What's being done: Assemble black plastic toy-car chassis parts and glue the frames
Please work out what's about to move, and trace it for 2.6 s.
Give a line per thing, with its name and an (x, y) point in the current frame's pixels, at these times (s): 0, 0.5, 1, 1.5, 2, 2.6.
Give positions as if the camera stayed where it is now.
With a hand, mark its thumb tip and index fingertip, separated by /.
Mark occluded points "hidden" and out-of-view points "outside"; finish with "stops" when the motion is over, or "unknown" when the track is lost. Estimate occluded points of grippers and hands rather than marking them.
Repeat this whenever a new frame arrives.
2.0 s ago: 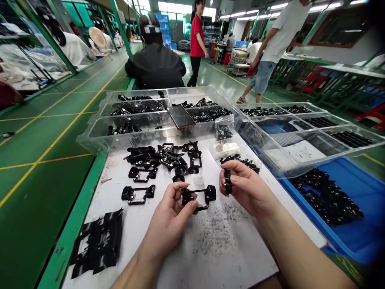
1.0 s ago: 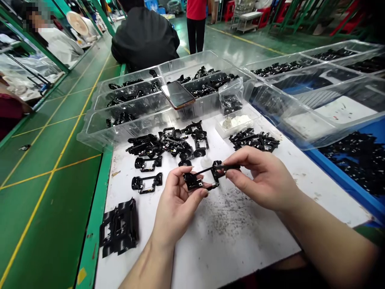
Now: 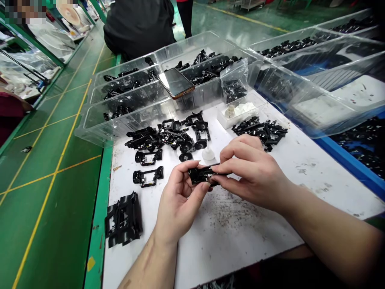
black toy-car chassis frame: (203, 175) (205, 172) (207, 177) (211, 204) (213, 179) (208, 179)
black plastic chassis side strip: (215, 171) (207, 167) (208, 171) (217, 199) hidden hidden
left hand: (208, 182)/(199, 164) (196, 174)/(193, 165) (199, 177)/(197, 169) (200, 184)/(200, 167) (225, 201)/(213, 167) (215, 192)/(212, 166)
right hand: (215, 173)/(217, 172) (212, 170)/(211, 160) (211, 174)/(217, 171) (224, 198)/(207, 204) (218, 176)/(216, 178) (209, 171)/(210, 176)

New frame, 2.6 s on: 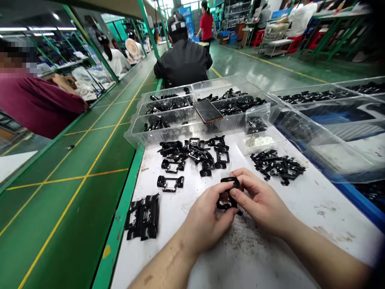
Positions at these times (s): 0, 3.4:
black toy-car chassis frame: (228, 195) (219, 189)
left hand: (232, 210)/(234, 184) (225, 201)/(222, 177)
right hand: (231, 188)/(230, 193) (254, 199)/(251, 184)

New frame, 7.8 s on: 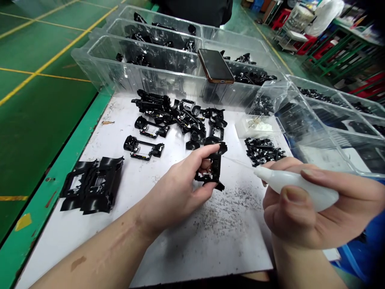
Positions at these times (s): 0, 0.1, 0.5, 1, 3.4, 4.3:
black toy-car chassis frame: (211, 167) (208, 163) (205, 163) (207, 168) (205, 162) (217, 181)
white glue bottle with fine nozzle: hidden hidden (231, 153) (216, 157) stops
left hand: (212, 184)/(219, 148) (212, 182)/(216, 147) (209, 177)/(210, 150) (210, 182)/(213, 158) (211, 176)/(211, 146) (215, 194)/(229, 167)

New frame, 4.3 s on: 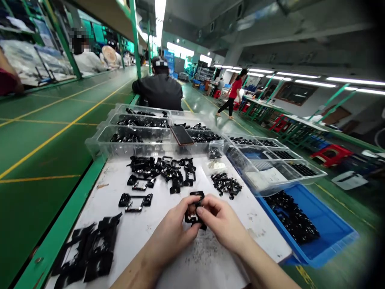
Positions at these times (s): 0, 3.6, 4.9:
black toy-car chassis frame: (194, 211) (199, 233) (193, 212)
left hand: (195, 223)/(200, 199) (198, 214)/(199, 208) (195, 204)/(190, 196)
right hand: (195, 210)/(197, 213) (213, 234)/(198, 223) (221, 201)/(219, 195)

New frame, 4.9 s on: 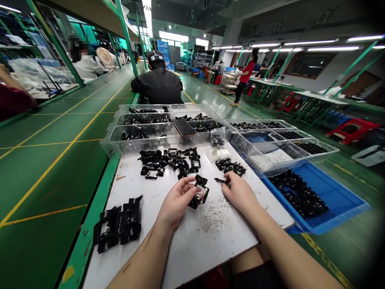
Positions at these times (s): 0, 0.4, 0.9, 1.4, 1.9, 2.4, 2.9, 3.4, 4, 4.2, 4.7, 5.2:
black toy-car chassis frame: (199, 192) (199, 185) (199, 180) (201, 186) (201, 188) (196, 191) (196, 182) (196, 179) (196, 179) (196, 179) (198, 180) (201, 180)
black plastic chassis side strip: (222, 181) (210, 164) (216, 172) (219, 178) (220, 176) (222, 173) (222, 172) (215, 174) (210, 178) (211, 177) (205, 183) (205, 185)
left hand: (200, 185)/(196, 180) (198, 187)/(194, 173) (197, 187)/(192, 171) (198, 187)/(193, 173) (193, 179)/(196, 180) (195, 182)/(189, 176) (193, 179)/(183, 181) (190, 180)/(189, 173) (194, 182)/(189, 170) (194, 182)/(190, 170) (200, 189)/(194, 172) (200, 188)/(196, 173)
right hand: (226, 183)/(224, 178) (210, 169)/(212, 166) (211, 174)/(213, 173) (205, 179)/(207, 178) (211, 178)/(208, 169) (222, 160)/(216, 172) (228, 161)/(217, 168) (216, 172)/(210, 169) (206, 186)/(209, 178) (208, 181)/(209, 178) (205, 184)/(205, 181) (204, 184)/(203, 183)

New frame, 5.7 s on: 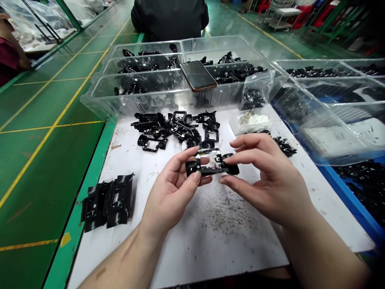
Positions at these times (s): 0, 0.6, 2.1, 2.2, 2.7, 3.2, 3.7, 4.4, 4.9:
black toy-car chassis frame: (211, 161) (208, 162) (212, 170) (211, 175) (216, 181) (217, 178) (218, 175) (219, 199) (224, 182)
black plastic chassis side strip: (214, 170) (209, 170) (215, 174) (215, 179) (217, 176) (218, 175) hidden hidden hidden
left hand: (201, 171)/(198, 150) (200, 170)/(200, 153) (212, 186)/(206, 156) (210, 183)/(207, 162) (209, 185)/(207, 170) (207, 185)/(208, 172) (203, 187)/(225, 180) (210, 183)/(212, 162) (213, 185)/(214, 159)
right hand: (223, 174)/(227, 163) (225, 171)/(223, 170) (222, 177)/(222, 168) (220, 181)/(220, 170) (222, 188)/(223, 170) (223, 190)/(224, 172) (226, 168)/(216, 152) (218, 197)/(207, 168) (222, 182)/(219, 177)

